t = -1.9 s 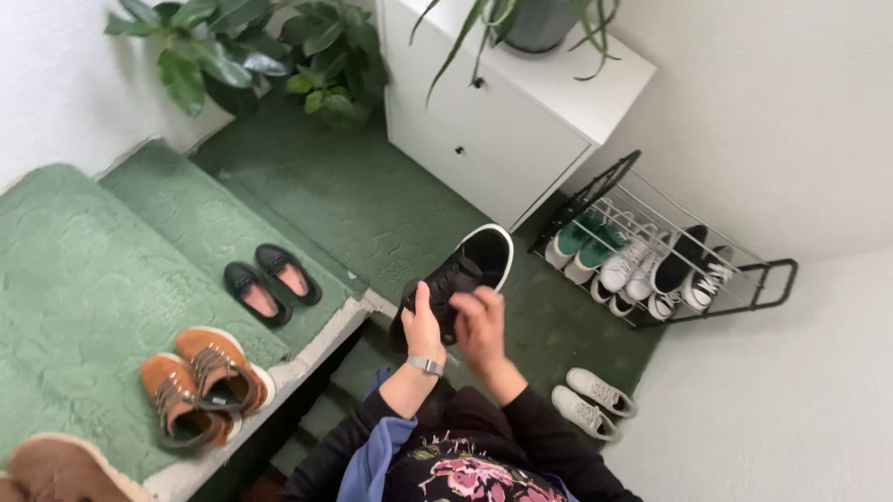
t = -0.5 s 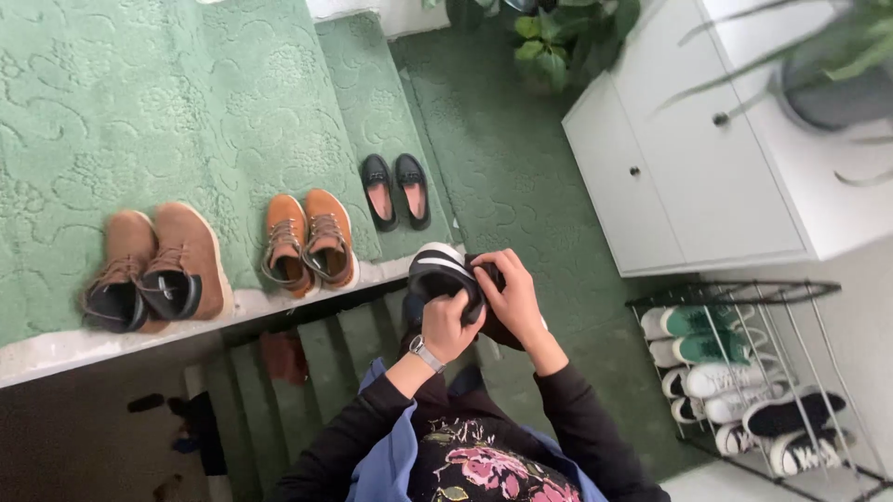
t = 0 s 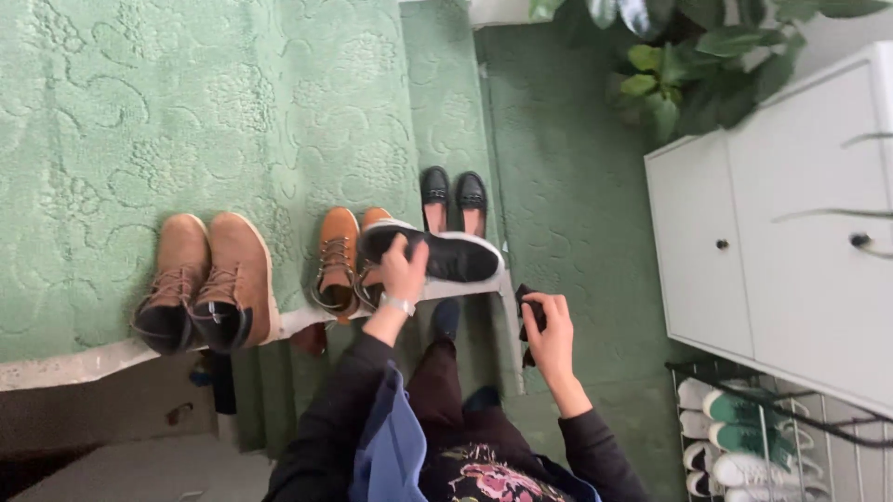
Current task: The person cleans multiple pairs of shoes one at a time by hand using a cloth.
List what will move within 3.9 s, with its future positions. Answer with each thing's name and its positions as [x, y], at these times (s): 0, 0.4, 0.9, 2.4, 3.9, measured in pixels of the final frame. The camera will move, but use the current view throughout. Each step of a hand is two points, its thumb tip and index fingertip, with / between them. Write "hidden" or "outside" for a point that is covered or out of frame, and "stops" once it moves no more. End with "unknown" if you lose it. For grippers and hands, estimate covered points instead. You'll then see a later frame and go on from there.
black sneaker with white sole: [433, 257] [358, 180] [350, 183] [325, 106] [325, 106]
black cleaning cloth: [530, 318] [490, 289] [481, 282] [617, 499] outside
left hand: [422, 244]/[413, 244] [349, 164]/[338, 168] [341, 168]/[328, 170] [506, 386]/[512, 385] outside
right hand: [527, 306]/[527, 297] [481, 278]/[479, 270] [475, 270]/[473, 265] [625, 481]/[625, 474] outside

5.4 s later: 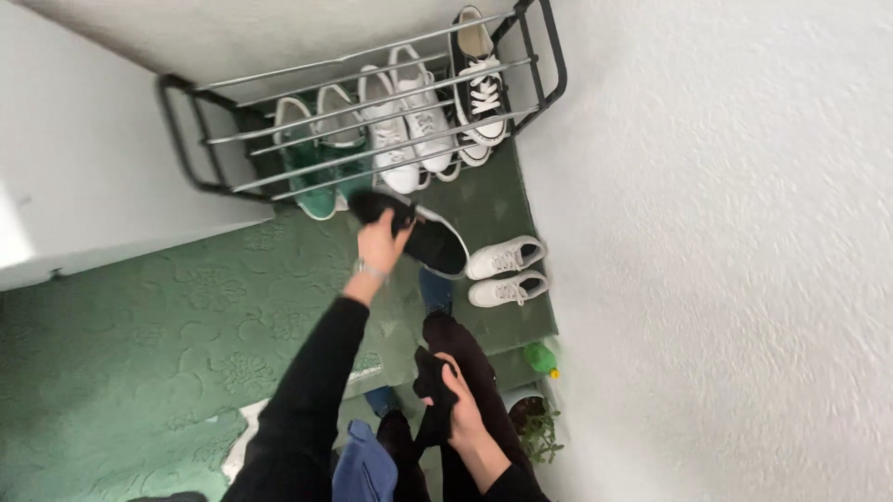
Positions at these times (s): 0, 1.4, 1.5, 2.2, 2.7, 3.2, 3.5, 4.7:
black sneaker with white sole: [412, 233] outside outside outside outside outside outside outside
black cleaning cloth: [434, 390] outside outside outside outside outside outside outside
left hand: [409, 227]/[391, 215] outside outside outside outside outside outside outside
right hand: [443, 364]/[432, 359] outside outside outside outside outside outside outside

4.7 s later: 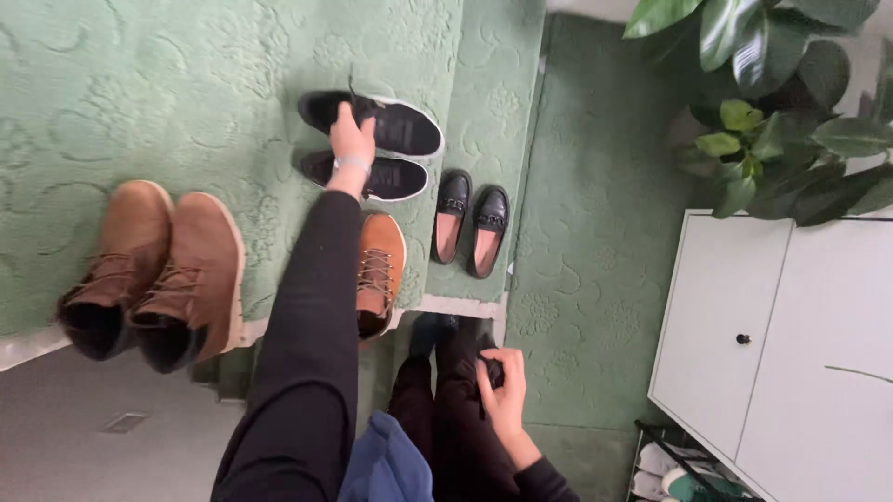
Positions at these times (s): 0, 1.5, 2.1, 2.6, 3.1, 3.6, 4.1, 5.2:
black sneaker with white sole: [374, 123] [422, 133] stops
black cleaning cloth: [491, 370] [547, 414] outside outside outside outside outside outside
left hand: [371, 117]/[355, 116] [504, 378]/[506, 375] outside outside outside outside outside outside
right hand: [482, 365]/[483, 359] [567, 417]/[571, 394] outside outside outside outside outside outside

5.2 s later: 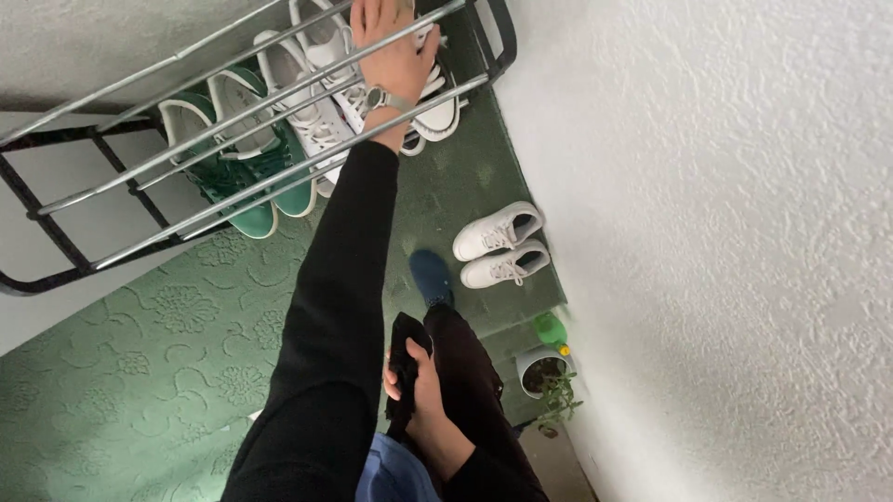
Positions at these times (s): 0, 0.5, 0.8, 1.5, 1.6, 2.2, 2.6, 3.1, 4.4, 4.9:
black canvas sneaker with white laces: [426, 70] [400, 241] [385, 369] outside outside outside outside outside outside outside
black cleaning cloth: [406, 360] [446, 366] [440, 422] outside outside outside outside outside outside outside
left hand: [439, 19]/[409, 1] [407, 216]/[379, 232] [368, 376]/[352, 392] outside outside outside outside outside outside outside
right hand: [406, 339]/[388, 359] [444, 358]/[471, 341] [433, 425]/[432, 410] outside outside outside outside outside outside outside

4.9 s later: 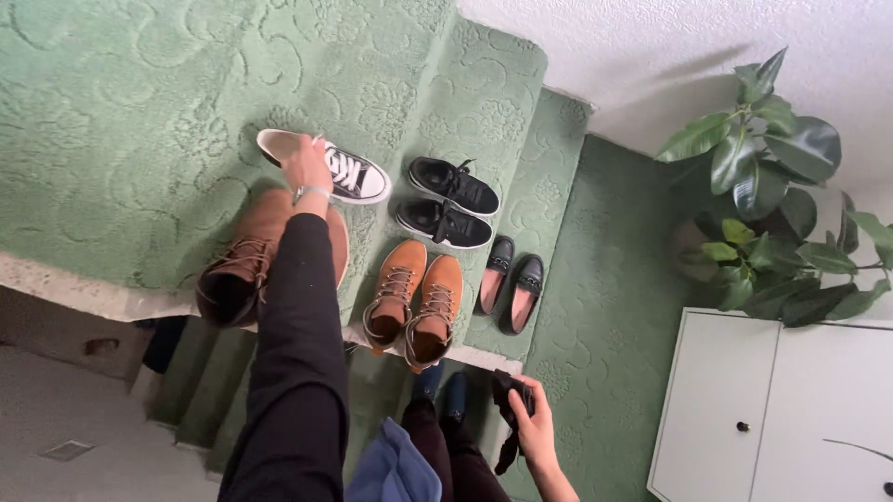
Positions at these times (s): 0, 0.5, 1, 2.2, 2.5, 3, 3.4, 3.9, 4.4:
black canvas sneaker with white laces: [328, 166] [333, 160] [359, 183] stops
black cleaning cloth: [509, 407] [512, 421] [563, 480] outside outside outside outside outside outside
left hand: [321, 140]/[313, 148] [337, 147]/[319, 139] [508, 382]/[514, 370] outside outside outside outside outside outside
right hand: [513, 394]/[512, 383] [514, 406]/[513, 394] [568, 465]/[577, 453] outside outside outside outside outside outside

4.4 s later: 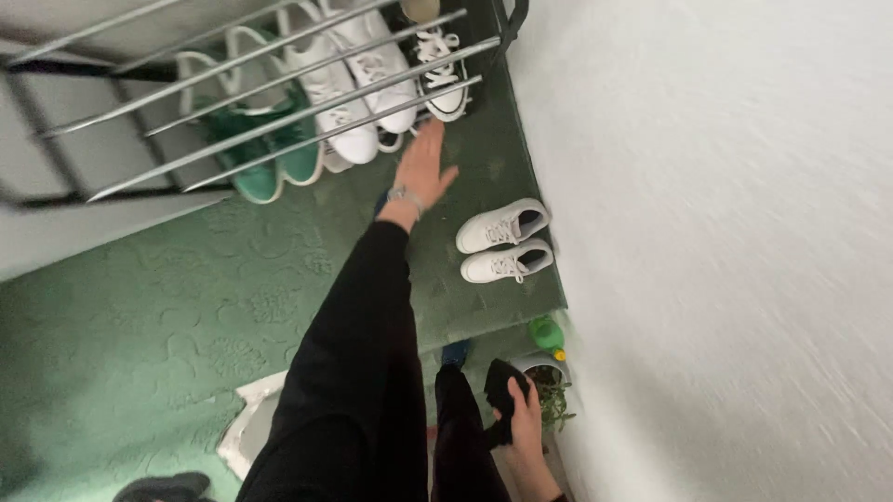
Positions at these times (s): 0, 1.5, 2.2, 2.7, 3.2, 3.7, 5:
black canvas sneaker with white laces: [438, 59] [474, 356] outside outside outside outside outside
black cleaning cloth: [501, 395] [557, 465] outside outside outside outside outside
left hand: [455, 168]/[438, 124] [484, 365]/[487, 367] outside outside outside outside outside
right hand: [515, 377]/[520, 376] [567, 463]/[571, 440] outside outside outside outside outside

